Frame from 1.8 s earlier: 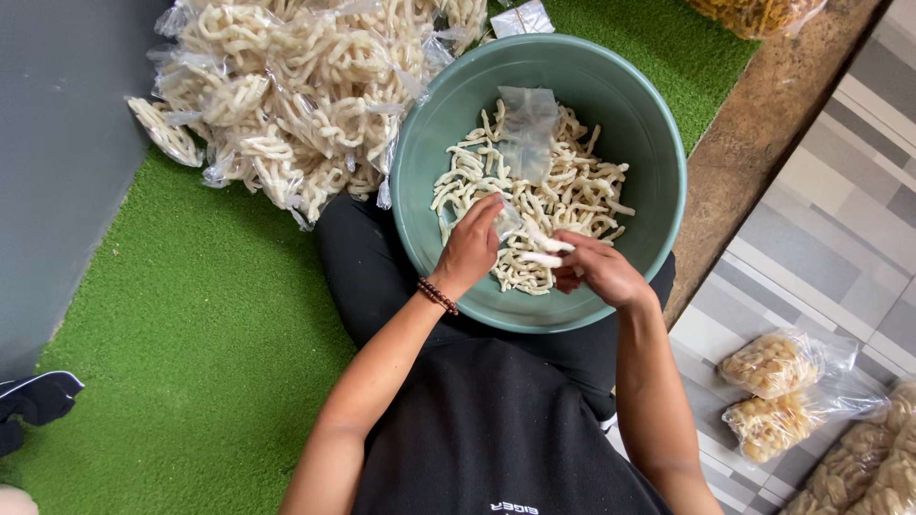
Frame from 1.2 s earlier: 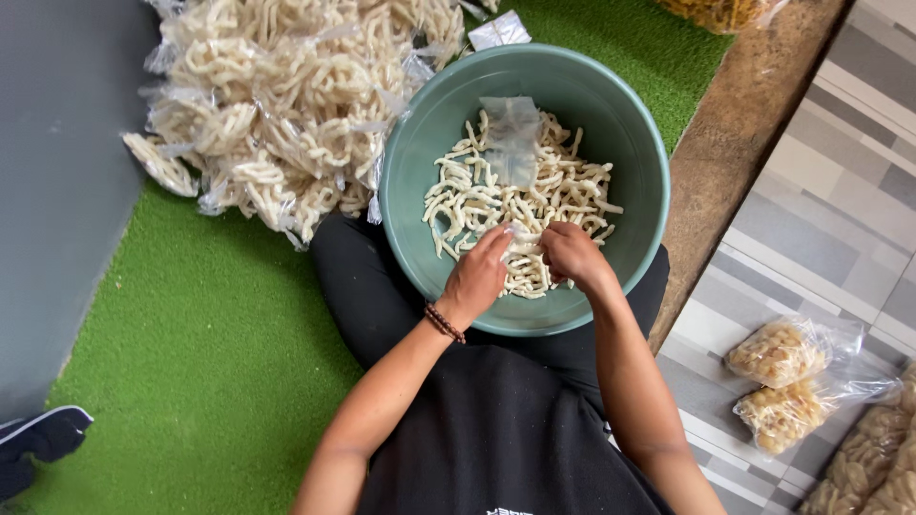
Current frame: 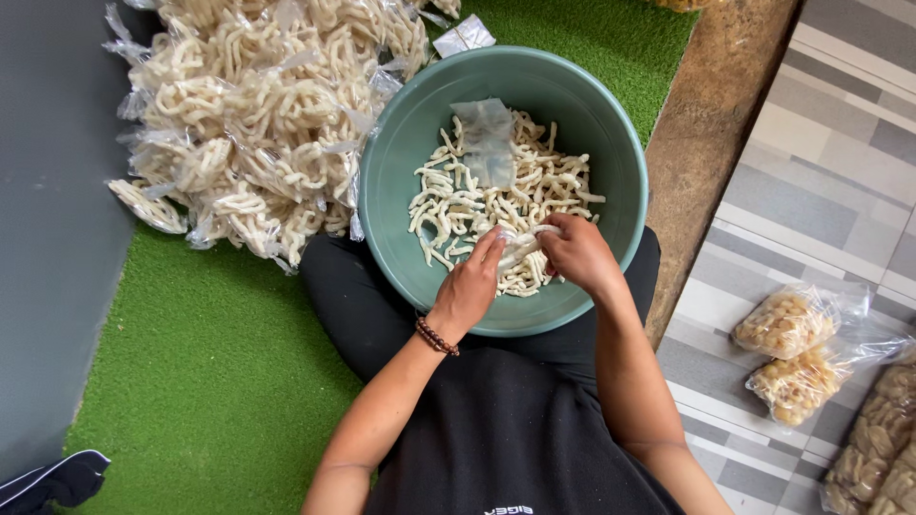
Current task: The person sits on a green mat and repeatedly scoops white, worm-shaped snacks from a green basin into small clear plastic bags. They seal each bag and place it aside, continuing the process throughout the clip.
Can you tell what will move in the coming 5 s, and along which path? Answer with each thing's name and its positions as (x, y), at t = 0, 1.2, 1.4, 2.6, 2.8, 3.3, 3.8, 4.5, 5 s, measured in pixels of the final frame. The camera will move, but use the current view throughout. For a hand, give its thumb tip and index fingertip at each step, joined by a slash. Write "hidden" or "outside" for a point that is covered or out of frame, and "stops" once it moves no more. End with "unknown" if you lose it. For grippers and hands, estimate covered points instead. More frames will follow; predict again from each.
small clear plastic bag of snacks: (515, 248) (466, 238) (434, 242) (480, 251) (480, 252) (482, 252) (481, 248) (480, 256) (476, 266)
handful of white worm-shaped snacks: hidden hidden hidden (510, 236) (498, 233) (490, 243) (490, 241) (521, 237) (498, 276)
left hand: (489, 268)/(497, 239) (451, 248)/(458, 217) (421, 250)/(426, 228) (472, 263)/(477, 230) (477, 263)/(478, 229) (476, 261)/(479, 225) (473, 262)/(477, 227) (472, 268)/(478, 237) (464, 270)/(473, 244)
right hand: (542, 233)/(538, 238) (500, 245)/(512, 234) (495, 271)/(490, 260) (522, 224)/(517, 206) (497, 233)/(498, 217) (482, 257)/(482, 234) (488, 246)/(488, 229) (528, 220)/(532, 211) (486, 294)/(497, 263)

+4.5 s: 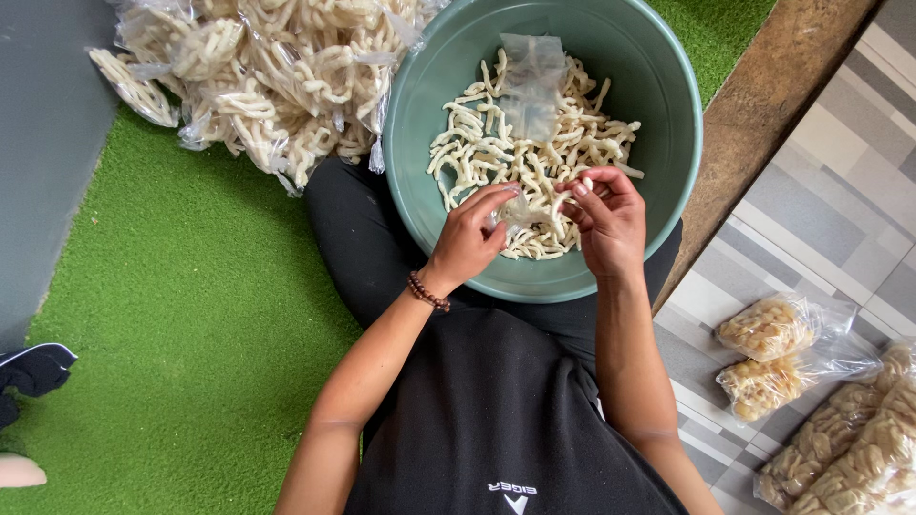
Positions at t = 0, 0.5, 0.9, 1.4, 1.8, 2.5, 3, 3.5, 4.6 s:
small clear plastic bag of snacks: (515, 215) (510, 225) (508, 222) (512, 231) (511, 235) (451, 180) (455, 171) (507, 201) (514, 228)
handful of white worm-shaped snacks: (567, 203) (530, 239) (519, 238) hidden hidden hidden hidden hidden hidden
left hand: (504, 226)/(518, 193) (496, 227)/(512, 201) (503, 236)/(521, 207) (509, 240)/(529, 211) (503, 240)/(527, 208) (426, 182)/(430, 159) (435, 189)/(445, 152) (496, 222)/(514, 184) (504, 236)/(522, 200)
right hand: (580, 186)/(586, 176) (514, 256)/(531, 225) (514, 250)/(519, 233) (516, 233)/(520, 224) (519, 225)/(522, 221) (497, 254)/(492, 239) (527, 236)/(523, 213) (526, 209)/(534, 202) (538, 221)/(533, 209)

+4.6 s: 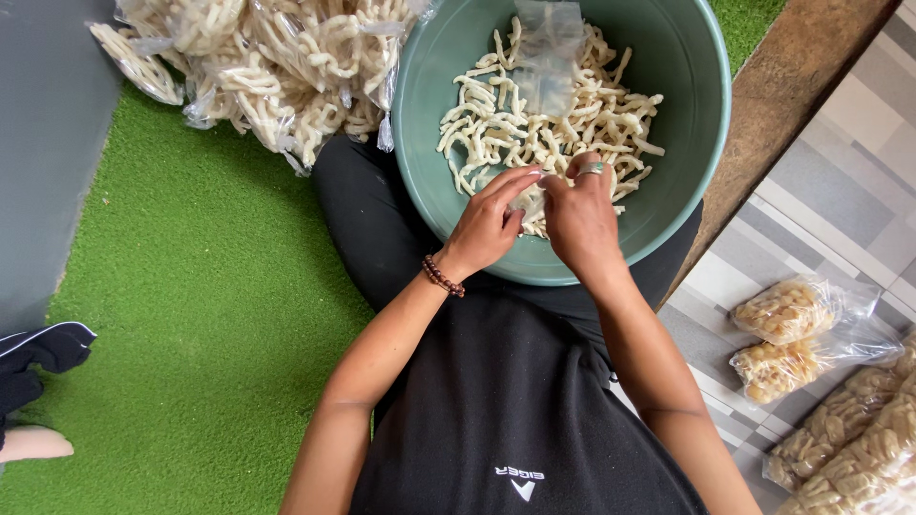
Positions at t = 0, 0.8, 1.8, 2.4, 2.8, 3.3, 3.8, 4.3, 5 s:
small clear plastic bag of snacks: (528, 206) (506, 257) (547, 237) (578, 201) (575, 204) (582, 234) (604, 200) (589, 239) (580, 237)
left hand: (517, 214)/(537, 176) (569, 222)/(571, 229) (578, 230)/(565, 244) (570, 215)/(555, 221) (563, 218)/(546, 222) (577, 248)/(564, 256) (568, 226)/(565, 225) (588, 238)/(578, 250) (580, 232)/(584, 225)
right hand: (553, 198)/(548, 186) (571, 192)/(585, 220) (602, 180)/(600, 181) (583, 208)/(581, 200) (638, 196)/(656, 168) (617, 176)/(615, 212) (597, 201)/(575, 204) (669, 167)/(653, 209) (605, 221)/(582, 226)

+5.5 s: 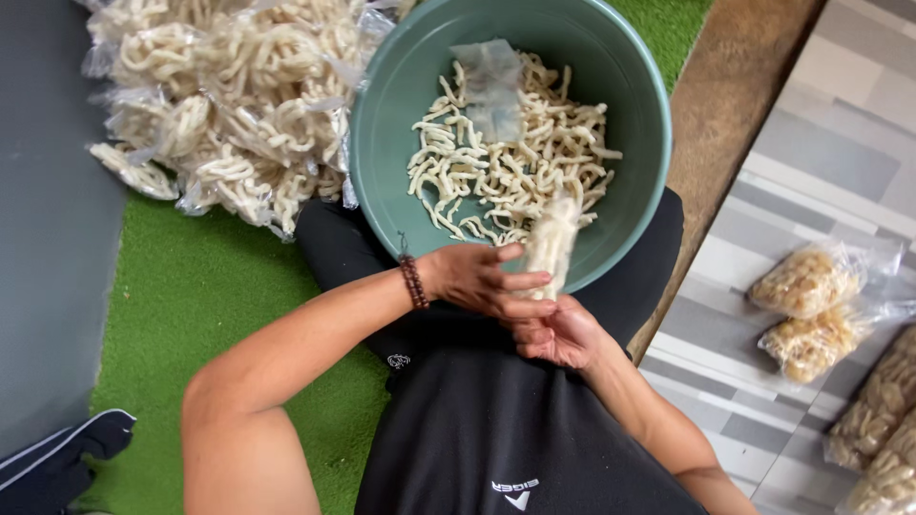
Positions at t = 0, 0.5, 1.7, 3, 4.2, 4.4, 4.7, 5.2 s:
small clear plastic bag of snacks: (551, 246) (557, 240) (516, 206) (498, 226) (520, 250) (512, 245) (448, 252) (468, 239)
left hand: (529, 302)/(550, 327) (526, 299)/(508, 283) (506, 259)/(503, 264) (509, 274)/(514, 260) (518, 265)/(513, 261) (514, 262)/(512, 256) (509, 272)/(513, 268) (521, 282)/(521, 276)
right hand: (533, 291)/(530, 304) (524, 275)/(525, 289) (525, 253)/(516, 264) (516, 274)/(507, 267) (527, 270)/(523, 256) (526, 267)/(523, 254) (535, 268)/(529, 264) (537, 261)/(533, 267)

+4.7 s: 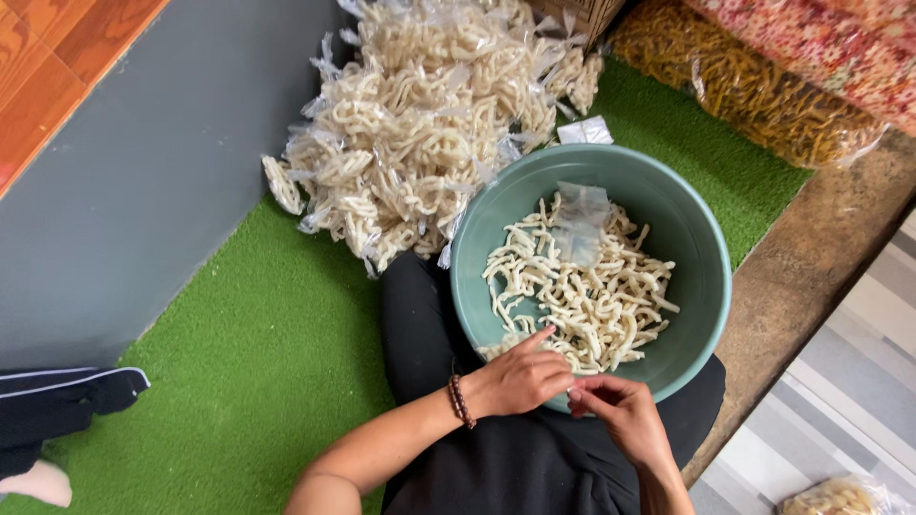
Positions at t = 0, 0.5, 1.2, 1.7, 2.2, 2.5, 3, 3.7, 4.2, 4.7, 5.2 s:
small clear plastic bag of snacks: (507, 352) (528, 345) (557, 370) (538, 389) (513, 353) (526, 362) (510, 360) hidden hidden hidden hidden
stack of empty clear plastic bags: (581, 222) (581, 222) (581, 222) (581, 222) (581, 222) (581, 222) (581, 222) (581, 222) (584, 220) (620, 224) (597, 244)
left hand: (560, 383)/(563, 381) (571, 392)/(571, 388) (573, 390)/(572, 381) (553, 360)/(548, 352) (507, 328)/(500, 320) (541, 357)/(537, 345) (545, 371)/(546, 359) (444, 161)/(448, 136) (501, 290)/(505, 278) (559, 252)/(553, 244) (585, 236)/(586, 232)
right hand: (579, 392)/(573, 387) (581, 387)/(576, 392) (581, 382)/(575, 388) (744, 361)/(759, 334) outside (670, 396)/(686, 341) (563, 360)/(566, 380) (590, 228)/(614, 226) (606, 227)/(606, 233) (641, 244)/(632, 243) (595, 315)/(584, 321)

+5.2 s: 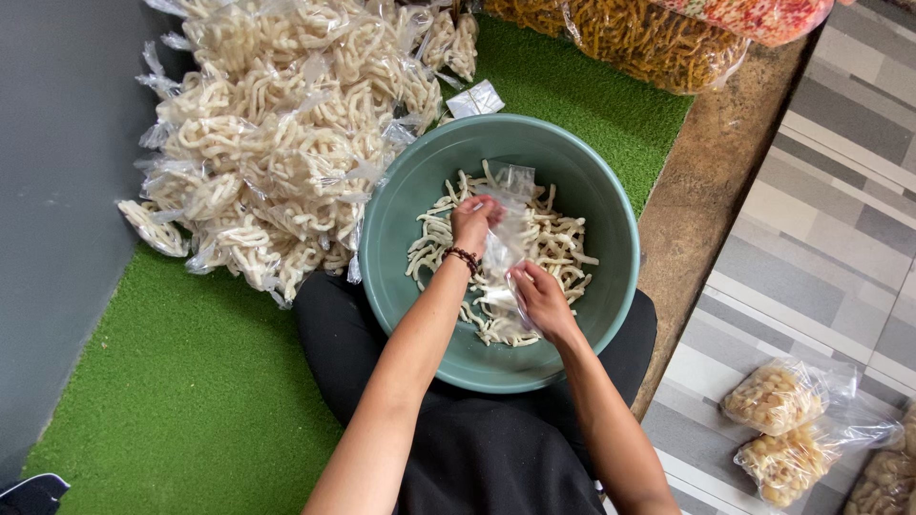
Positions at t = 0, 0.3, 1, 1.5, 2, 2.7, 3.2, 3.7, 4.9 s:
small clear plastic bag: (505, 279) (567, 311) (505, 286) (482, 300) (450, 322) (470, 361) (433, 311) (415, 305) (447, 308)
handful of white worm-shaped snacks: hidden hidden hidden hidden hidden hidden hidden (463, 308) (528, 310)
left hand: (493, 192)/(494, 187) (484, 201)/(463, 174) (429, 251)/(439, 250) (390, 288)/(398, 285) (482, 373)/(466, 350) (452, 359)/(438, 369) (420, 342)/(419, 318) (397, 320)/(403, 303) (436, 302)/(440, 290)
right hand: (516, 272)/(508, 280) (582, 304)/(569, 300) (573, 315)/(570, 312) (555, 303)/(543, 308) (497, 347)/(496, 346) (487, 373)/(508, 368) (459, 298)/(464, 267) (463, 322)/(461, 303) (525, 316)/(526, 298)

